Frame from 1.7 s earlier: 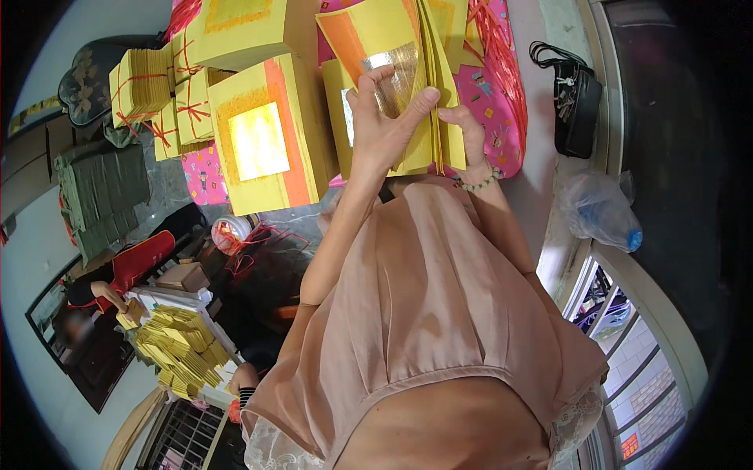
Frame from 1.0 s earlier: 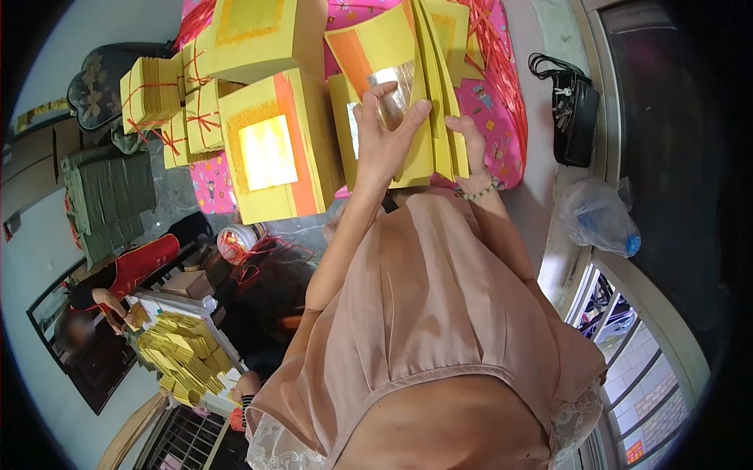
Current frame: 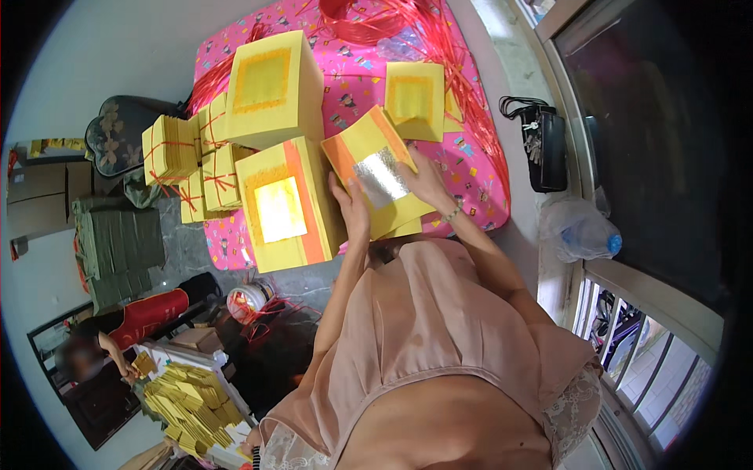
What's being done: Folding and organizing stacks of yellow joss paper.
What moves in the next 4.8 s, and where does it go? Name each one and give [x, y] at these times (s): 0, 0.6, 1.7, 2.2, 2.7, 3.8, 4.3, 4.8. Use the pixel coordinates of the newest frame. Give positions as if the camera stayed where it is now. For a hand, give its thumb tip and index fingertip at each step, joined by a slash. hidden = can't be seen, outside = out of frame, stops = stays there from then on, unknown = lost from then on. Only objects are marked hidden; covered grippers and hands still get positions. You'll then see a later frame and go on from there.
bunch of yellow joss paper with silver foil: [394, 200] [383, 174] [385, 160] [377, 169] [378, 160] [395, 166] [390, 153] [389, 146]
silver-foil joss sheet with orange edges: [376, 174] [476, 82] [475, 95] stops
left hand: [348, 179]/[331, 173] [365, 186]/[343, 174] [360, 188]/[347, 175] [363, 187]/[335, 174] [358, 181]/[340, 168] [370, 171]/[364, 152] [372, 163]/[367, 144] [367, 156]/[367, 138]
right hand: [399, 166]/[403, 154] [497, 79]/[506, 79] [423, 145]/[419, 137] [414, 166]/[412, 150] [409, 164]/[407, 145] [417, 146]/[408, 126] [413, 123]/[394, 120] [413, 120]/[390, 119]

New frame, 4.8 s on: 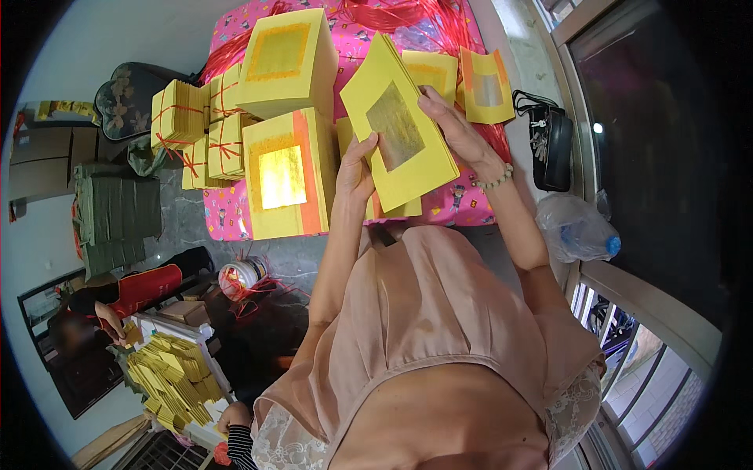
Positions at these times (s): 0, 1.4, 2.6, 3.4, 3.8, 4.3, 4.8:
bunch of yellow joss paper with silver foil: [397, 125] [384, 110] [381, 131] [386, 136] [391, 126] [396, 149] [403, 138]
left hand: [373, 133]/[375, 117] [362, 121]/[349, 102] [366, 144]/[359, 139] [366, 147]/[373, 136] [362, 156]/[379, 143] [362, 144]/[373, 123] [389, 139]/[384, 115]
right hand: [422, 99]/[400, 97] [425, 91]/[415, 83] [412, 124]/[407, 111] [432, 141]/[419, 111] [433, 135]/[425, 127] [434, 153]/[422, 132] [415, 149]/[419, 112]

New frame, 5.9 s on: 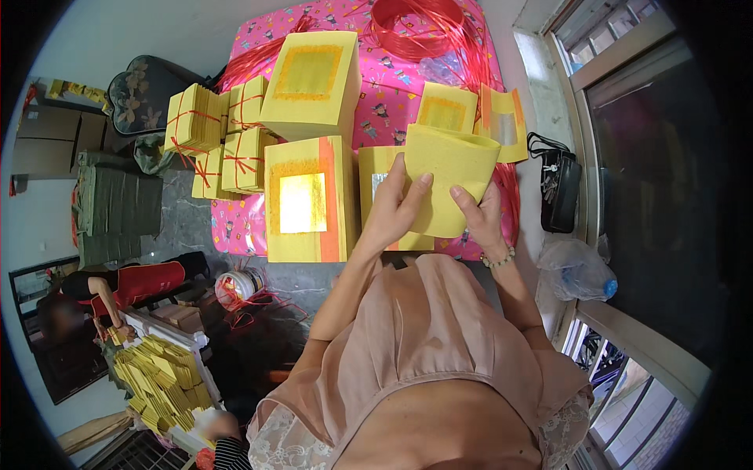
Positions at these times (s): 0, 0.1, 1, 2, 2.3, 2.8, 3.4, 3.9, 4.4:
bunch of yellow joss paper with silver foil: [447, 180] [447, 180] [438, 161] [445, 172] [441, 178] [435, 193] [439, 203] [435, 199] [417, 195]
left hand: [429, 177]/[425, 155] [430, 175]/[428, 155] [429, 145]/[432, 145] [428, 164]/[424, 139] [425, 168]/[424, 146] [422, 177]/[421, 157] [431, 188]/[429, 165] [427, 185]/[426, 164] [407, 181]/[406, 165]
right hand: [454, 188]/[451, 169] [454, 186]/[448, 170] [447, 153]/[441, 147] [456, 171]/[448, 159] [463, 160]/[454, 148] [468, 156]/[459, 158] [469, 184]/[457, 183] [460, 199]/[451, 208] [437, 208]/[432, 212]

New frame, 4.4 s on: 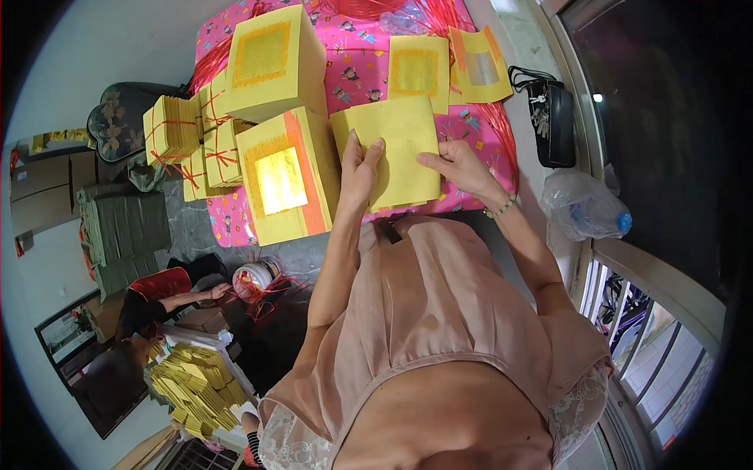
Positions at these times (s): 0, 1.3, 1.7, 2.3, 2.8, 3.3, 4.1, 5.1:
bunch of yellow joss paper with silver foil: [395, 150] [373, 156] [376, 152] [440, 154] [474, 185] [462, 156] [459, 133] [459, 133]
gold-foil joss sheet: [418, 72] [418, 72] [418, 72] [418, 72] [418, 72] [418, 72] [422, 67] [410, 46]
left hand: [381, 138]/[378, 122] [366, 163]/[364, 158] [371, 158]/[368, 152] [426, 144]/[424, 139] [470, 176]/[460, 164] [443, 153]/[439, 139] [418, 146]/[421, 125] [397, 143]/[393, 126]
right hand: [419, 159]/[416, 165] [409, 161]/[397, 120] [414, 149]/[413, 110] [457, 163]/[449, 159] [491, 186]/[491, 179] [477, 169]/[484, 172] [438, 109]/[448, 103] [433, 92]/[438, 88]

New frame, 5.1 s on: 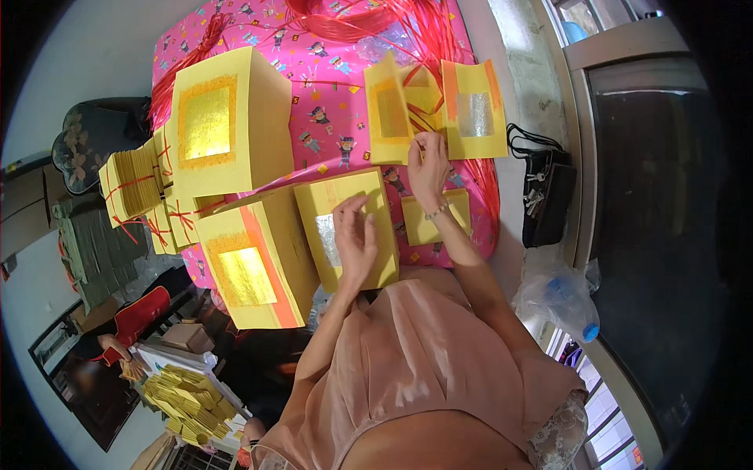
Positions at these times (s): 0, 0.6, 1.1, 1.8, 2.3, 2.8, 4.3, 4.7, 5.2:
gold-foil joss sheet: [391, 109] [295, 212] [322, 214] [347, 210] [361, 200] hidden hidden hidden hidden
gold-foil joss sheet with orange stripe: [424, 106] [424, 106] [424, 106] [405, 100] [412, 117] [347, 206] [355, 198] [363, 213] [364, 174]
left hand: [369, 218]/[366, 199] [302, 192]/[303, 169] [319, 223]/[315, 213] [337, 228]/[336, 212] [345, 219]/[342, 205] [333, 220]/[338, 204] [349, 218]/[340, 202] [348, 234]/[341, 217] [336, 218]/[317, 203]
right hand: [414, 145]/[421, 142] [388, 225]/[395, 216] [398, 163]/[401, 135] [419, 137]/[415, 126] [434, 121]/[427, 120] [393, 245]/[371, 233] [405, 217]/[416, 181] [418, 193]/[415, 179] [417, 167]/[416, 150]

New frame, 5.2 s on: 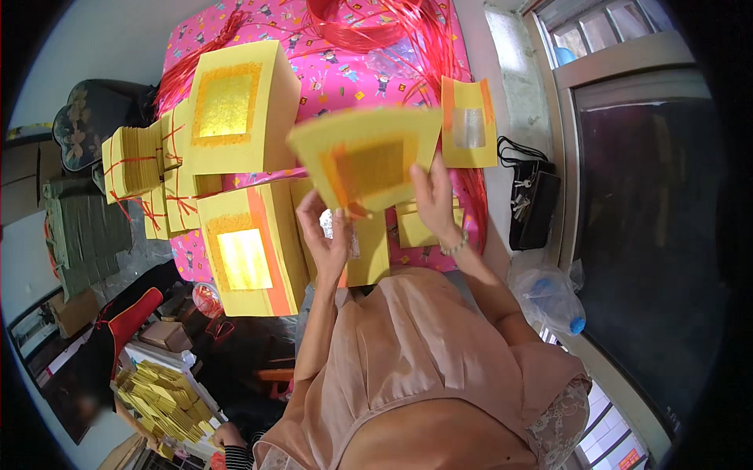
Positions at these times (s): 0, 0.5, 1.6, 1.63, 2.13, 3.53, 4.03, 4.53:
gold-foil joss sheet with orange stripe: [373, 162] [396, 123] stops
left hand: [337, 210]/[320, 193] [346, 222]/[339, 208] [347, 228]/[345, 216] [349, 231]/[347, 218] [339, 273]/[324, 257] [361, 294]/[332, 268] [360, 297]/[329, 271] [356, 292]/[321, 273]
right hand: [416, 166]/[416, 151] [422, 126]/[430, 117] [410, 162]/[405, 161] [410, 160]/[404, 159] [415, 140]/[406, 142] [315, 165]/[306, 155] [320, 166]/[321, 155] [332, 174]/[333, 160]

